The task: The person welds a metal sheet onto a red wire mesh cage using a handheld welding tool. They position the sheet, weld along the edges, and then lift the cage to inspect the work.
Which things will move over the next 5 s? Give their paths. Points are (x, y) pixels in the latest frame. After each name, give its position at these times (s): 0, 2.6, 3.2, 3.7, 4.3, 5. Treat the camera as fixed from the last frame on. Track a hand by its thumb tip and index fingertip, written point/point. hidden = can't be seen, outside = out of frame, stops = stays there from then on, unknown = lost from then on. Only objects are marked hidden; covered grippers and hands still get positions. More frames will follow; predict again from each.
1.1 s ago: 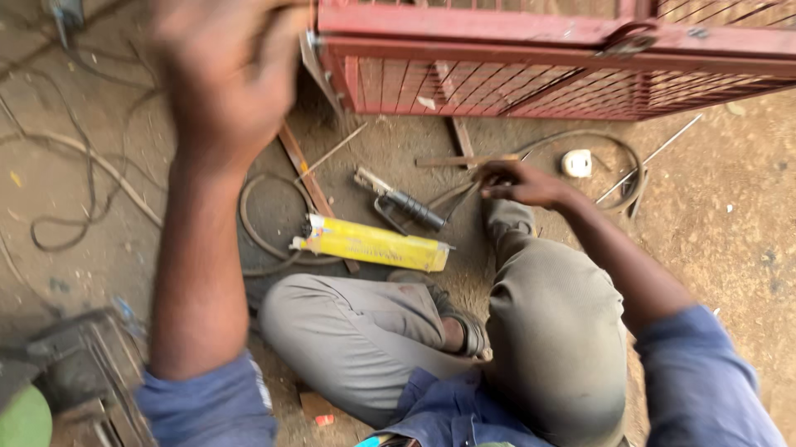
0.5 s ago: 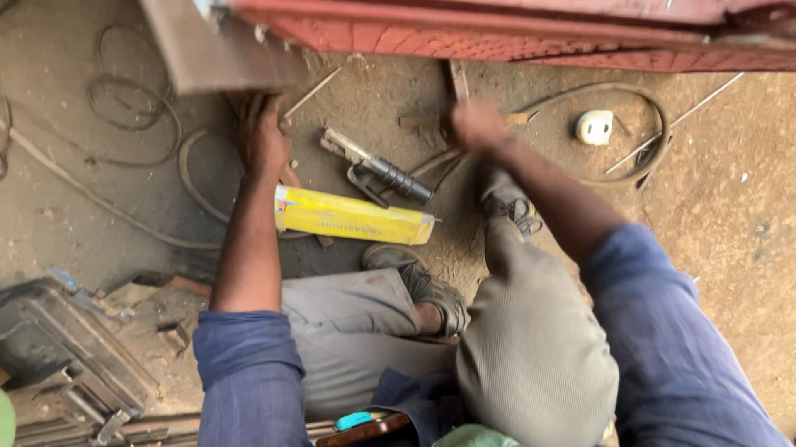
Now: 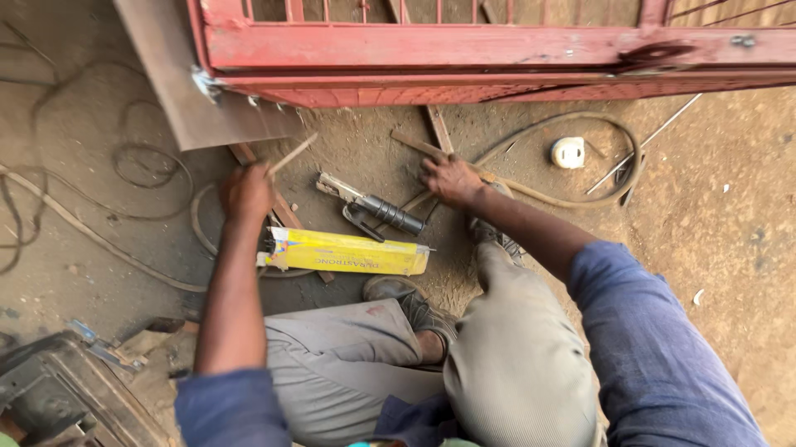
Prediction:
welding electrode holder: (371, 206) (371, 206) (355, 194) (533, 220) (589, 126) (569, 136)
thin welding rod: (286, 159) (296, 310) (237, 382) (289, 315) (401, 207) (410, 193)
flat metal strip: (429, 150) (447, 134) stops
left hand: (269, 177)/(268, 165) (317, 320)/(311, 297) (249, 396)/(242, 358) (295, 317)/(277, 260) (410, 202)/(405, 159) (418, 184)/(414, 148)
right hand: (439, 186)/(418, 173) (457, 64)/(463, 50) (376, 209)/(373, 187) (528, 297)/(540, 158) (546, 196)/(630, 96) (525, 207)/(593, 96)

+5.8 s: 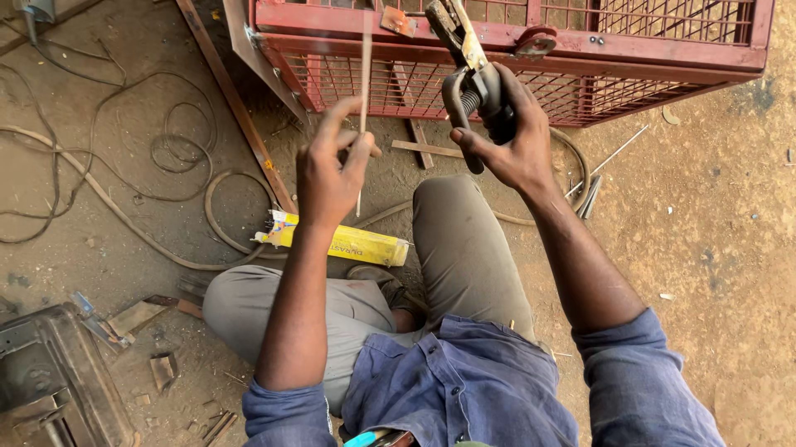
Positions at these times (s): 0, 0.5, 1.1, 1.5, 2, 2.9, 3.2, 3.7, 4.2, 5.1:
welding electrode holder: (475, 72) (474, 73) (469, 76) (468, 74) (469, 75) (474, 76) (488, 85) (489, 70) (449, 72) (765, 306)
thin welding rod: (363, 114) (378, 117) (378, 117) (377, 116) (374, 115) (373, 118) (371, 120) (294, 72) outside hidden
small rectangular metal tab: (398, 21) (398, 21) (398, 21) (398, 21) (398, 21) (398, 21) (398, 21) (355, 64) outside hidden
left hand: (367, 138)/(362, 108) (378, 140)/(374, 104) (376, 138)/(373, 103) (374, 138)/(372, 104) (371, 138)/(369, 104) (371, 138)/(369, 107) (372, 137)/(369, 114) (313, 78)/(335, 61) outside unknown
right hand: (455, 135)/(498, 65) (455, 139)/(497, 68) (448, 142)/(487, 71) (448, 141)/(488, 66) (451, 141)/(489, 67) (454, 144)/(493, 70) (467, 147)/(506, 80) (495, 139)/(501, 89) (455, 142)/(465, 98) (684, 294)/(737, 300)

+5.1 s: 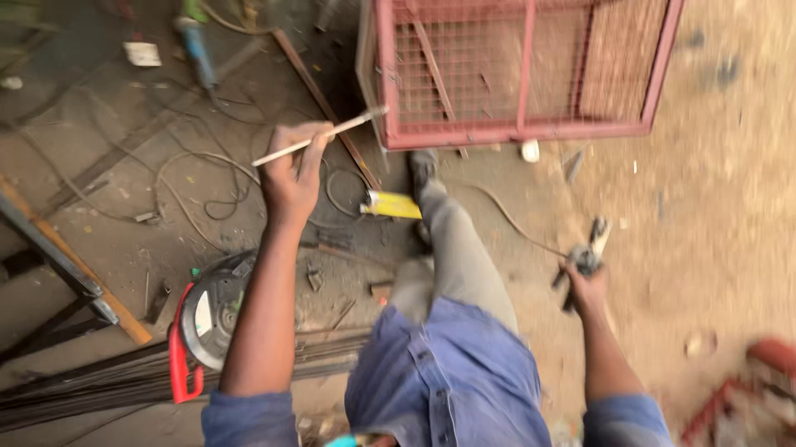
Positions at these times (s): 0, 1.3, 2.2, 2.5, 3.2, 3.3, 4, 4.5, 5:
welding electrode holder: (587, 257) (486, 209) (478, 193) (459, 169) (411, 115) (409, 112) (401, 113) stops
thin welding rod: (313, 140) (358, 63) (360, 55) (360, 53) stops
small rectangular metal tab: (376, 112) (374, 33) (376, 33) (375, 30) (374, 33) stops
left hand: (320, 129)/(316, 129) (362, 59)/(360, 57) (367, 52)/(363, 53) (366, 49)/(363, 48) stops
right hand: (557, 255)/(583, 253) (458, 216)/(494, 213) (451, 204)/(487, 196) (432, 182)/(468, 168) (404, 141)/(430, 110) (403, 140)/(427, 109) (396, 139)/(417, 108) (393, 137)/(414, 105) (389, 132)/(414, 102)

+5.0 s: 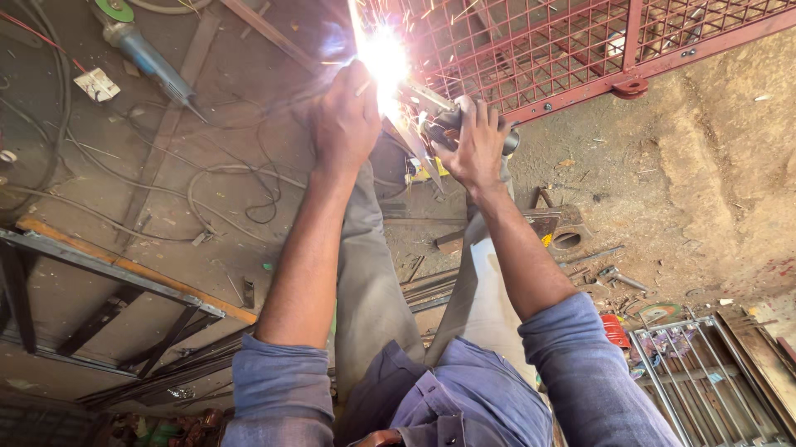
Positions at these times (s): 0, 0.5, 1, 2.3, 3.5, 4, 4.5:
welding electrode holder: (440, 115) (441, 118) (479, 135) (500, 147) (528, 157) (481, 140) (490, 192)
thin welding rod: (363, 86) (365, 84) (367, 82) (377, 79) hidden (292, 30) hidden
left hand: (372, 80)/(366, 76) (373, 83)/(364, 69) (375, 75)/(366, 78) (381, 74)/(374, 76) outside (313, 62)/(320, 56) (501, 229)/(481, 206)
right hand: (435, 146)/(461, 98) (433, 145)/(458, 101) (469, 165)/(502, 127) (487, 180)/(522, 142) (500, 193)/(540, 156) (475, 168)/(491, 139) (494, 214)/(507, 182)

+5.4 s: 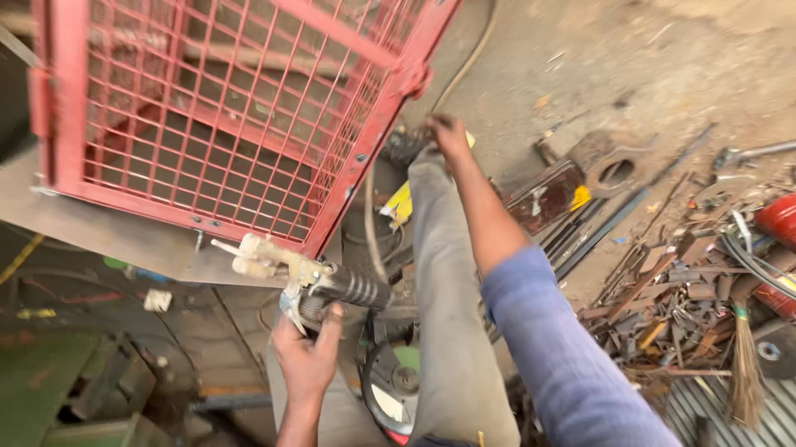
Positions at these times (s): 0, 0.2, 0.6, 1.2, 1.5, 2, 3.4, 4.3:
welding electrode holder: (311, 278) (317, 282) (298, 302) (301, 307) (297, 305) (299, 300) (306, 297) (268, 267)
flat metal strip: hidden hidden hidden (150, 289) (113, 235) hidden (487, 127) (386, 167)
left hand: (336, 303)/(325, 291) (339, 300)/(328, 285) (317, 314)/(310, 303) (322, 328)/(318, 321) (319, 325)/(314, 319) (322, 320)/(315, 316) (332, 323)/(324, 316) (132, 265)/(136, 263)
right hand: (432, 120)/(431, 113) (398, 86)/(395, 84) (427, 87)/(423, 87) (191, 312)/(183, 293) (106, 263)/(105, 248) (151, 247)/(148, 236) (485, 224)/(491, 200) (281, 317)/(286, 246)

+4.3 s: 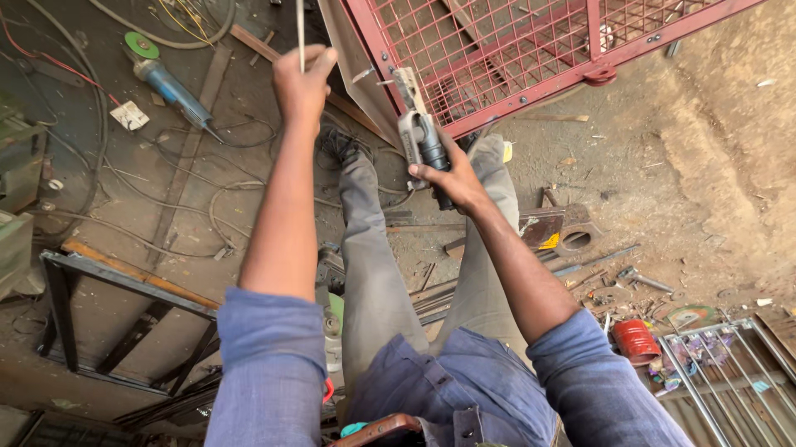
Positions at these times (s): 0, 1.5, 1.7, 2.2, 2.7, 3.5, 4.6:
welding electrode holder: (420, 130) (405, 132) (397, 123) (397, 126) (398, 126) (406, 143) (538, 195)
thin welding rod: (301, 35) (317, 27) (315, 33) (316, 35) (317, 32) hidden (331, 173)
left hand: (332, 54)/(327, 56) (339, 48)/(332, 55) (338, 49)/(333, 55) (338, 51)/(333, 54) (339, 48)/(333, 54) (339, 49)/(336, 57) (335, 191)/(346, 182)
right hand: (413, 171)/(433, 126) (387, 166)/(416, 110) (388, 168)/(416, 111) (389, 169)/(418, 112) (389, 172)/(418, 113) (388, 171)/(417, 110) (558, 233)/(545, 183)

